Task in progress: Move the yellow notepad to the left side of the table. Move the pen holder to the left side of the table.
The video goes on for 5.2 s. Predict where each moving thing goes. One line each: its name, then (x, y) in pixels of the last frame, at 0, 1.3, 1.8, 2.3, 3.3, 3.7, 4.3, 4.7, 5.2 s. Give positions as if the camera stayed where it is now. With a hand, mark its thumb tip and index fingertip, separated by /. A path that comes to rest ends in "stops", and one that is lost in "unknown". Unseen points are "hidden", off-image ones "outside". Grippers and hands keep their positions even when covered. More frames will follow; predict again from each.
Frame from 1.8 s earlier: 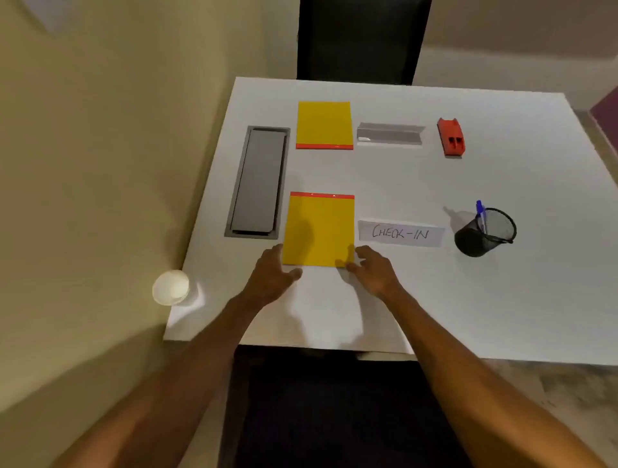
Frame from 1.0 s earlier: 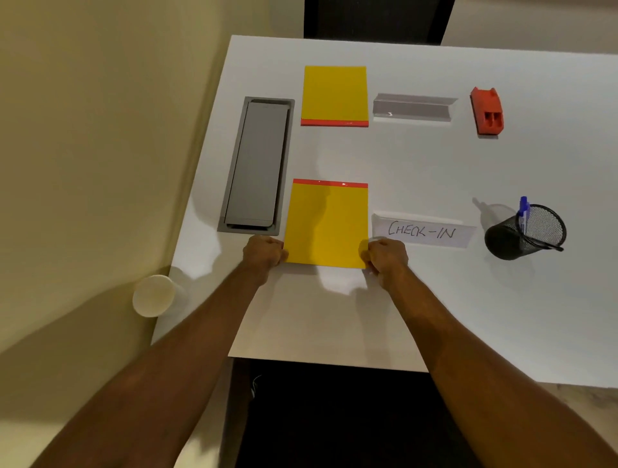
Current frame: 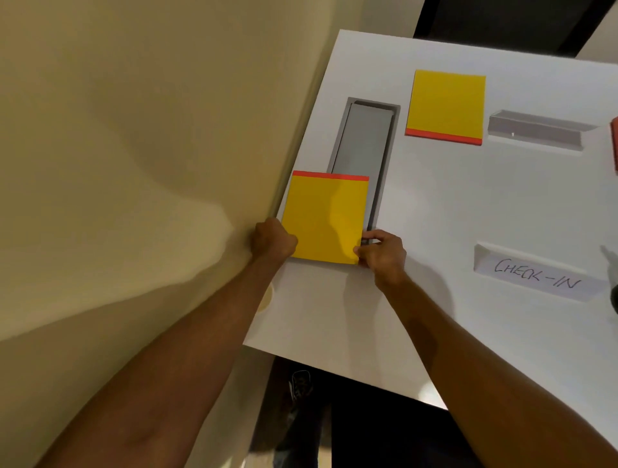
black mesh pen holder with pens: (614, 299) (614, 299) (614, 299) (614, 299) outside outside (367, 165) (323, 158) (315, 135)
left hand: (288, 241)/(281, 240) (362, 240)/(342, 211) (520, 310)/(501, 258) (566, 361)/(566, 319) outside outside (398, 201)/(360, 158) (345, 185)/(313, 153) (335, 155)/(304, 132)
right hand: (353, 250)/(360, 235) (403, 261)/(414, 247) (587, 350)/(606, 337) outside outside outside (418, 247)/(433, 215) (393, 228)/(407, 203) (390, 226)/(407, 200)

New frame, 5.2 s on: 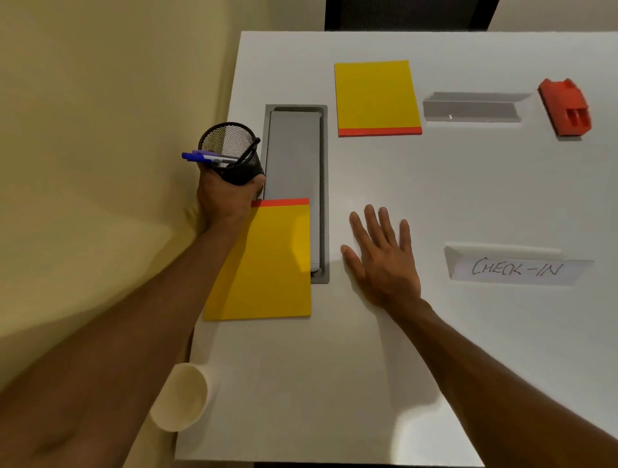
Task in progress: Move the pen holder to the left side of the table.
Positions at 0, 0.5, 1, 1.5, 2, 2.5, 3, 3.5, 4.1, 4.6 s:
black mesh pen holder with pens: (232, 156) (225, 162) (226, 163) (226, 168) stops
left hand: (261, 176)/(217, 156) (255, 178)/(206, 164) (260, 180)/(206, 167) (278, 235)/(233, 215) (395, 308)/(362, 258) unknown
right hand: (347, 248)/(359, 213) (348, 248)/(359, 214) (348, 248)/(360, 213) (350, 253)/(361, 221) (428, 340)/(433, 281) outside unknown

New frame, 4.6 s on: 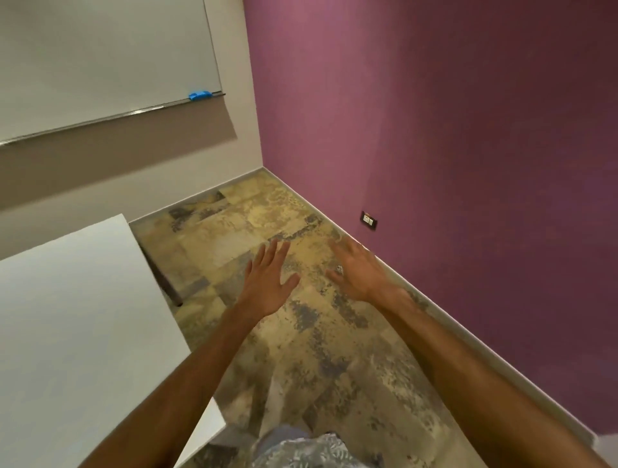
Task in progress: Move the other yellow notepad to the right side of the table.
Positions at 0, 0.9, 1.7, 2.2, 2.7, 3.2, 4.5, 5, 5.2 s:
left hand: (299, 271)/(286, 239) (218, 163)/(198, 146) (152, 114)/(130, 106) (89, 124)/(63, 119) outside outside outside outside outside
right hand: (326, 269)/(331, 237) (231, 162)/(227, 147) (165, 116)/(154, 106) (95, 118)/(80, 113) outside outside outside outside outside

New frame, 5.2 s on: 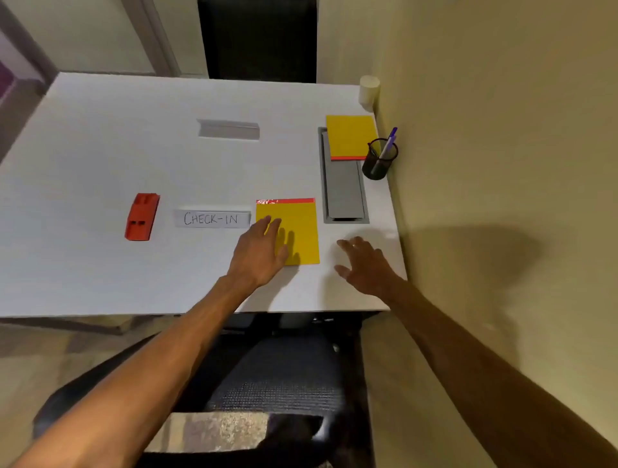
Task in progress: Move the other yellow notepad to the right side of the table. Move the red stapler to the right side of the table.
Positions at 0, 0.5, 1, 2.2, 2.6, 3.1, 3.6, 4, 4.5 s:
yellow notepad with red binding: (288, 232) (288, 232) (287, 231) (369, 261) stops
left hand: (286, 244)/(276, 220) (277, 255)/(261, 247) (254, 240)/(258, 239) (341, 274)/(340, 269) (343, 273)/(342, 268) (347, 258)/(335, 248) (270, 248)/(252, 234) (182, 253)/(148, 240) (164, 238)/(123, 230)
right hand: (336, 265)/(341, 242) (305, 243)/(313, 241) (317, 238)/(320, 242) (397, 273)/(397, 273) (399, 275)/(402, 275) (374, 260)/(383, 247) (304, 264)/(312, 254) (224, 274)/(218, 250) (215, 270)/(211, 247)

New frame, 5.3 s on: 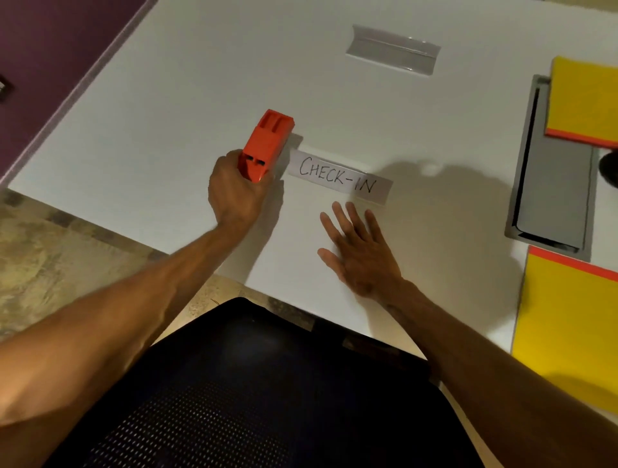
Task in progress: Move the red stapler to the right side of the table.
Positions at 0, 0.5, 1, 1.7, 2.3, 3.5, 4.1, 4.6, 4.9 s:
red stapler: (267, 145) (446, 189) (598, 247) outside outside outside outside hidden hidden
left hand: (270, 170)/(256, 163) (430, 215)/(418, 182) (524, 285)/(538, 209) (522, 214)/(512, 175) (520, 215)/(509, 176) outside/(516, 155) unknown
right hand: (323, 251)/(326, 215) (460, 197)/(437, 206) (604, 240)/(602, 249) outside outside outside unknown

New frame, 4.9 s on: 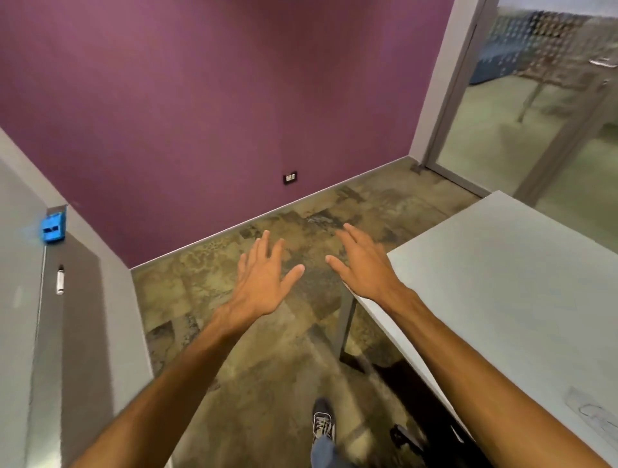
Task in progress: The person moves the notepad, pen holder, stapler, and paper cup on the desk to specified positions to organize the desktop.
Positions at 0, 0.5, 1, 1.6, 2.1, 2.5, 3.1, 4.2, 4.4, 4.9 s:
left hand: (301, 265)/(280, 238) (281, 190)/(266, 177) (290, 148)/(286, 136) (365, 114)/(365, 106) (424, 98)/(427, 92) (464, 88)/(472, 85) (549, 94)/(560, 93) outside outside outside
right hand: (330, 256)/(339, 231) (303, 190)/(311, 174) (313, 155)/(325, 145) (379, 125)/(390, 119) (432, 110)/(445, 108) (473, 101)/(487, 102) (555, 110)/(572, 113) outside outside outside

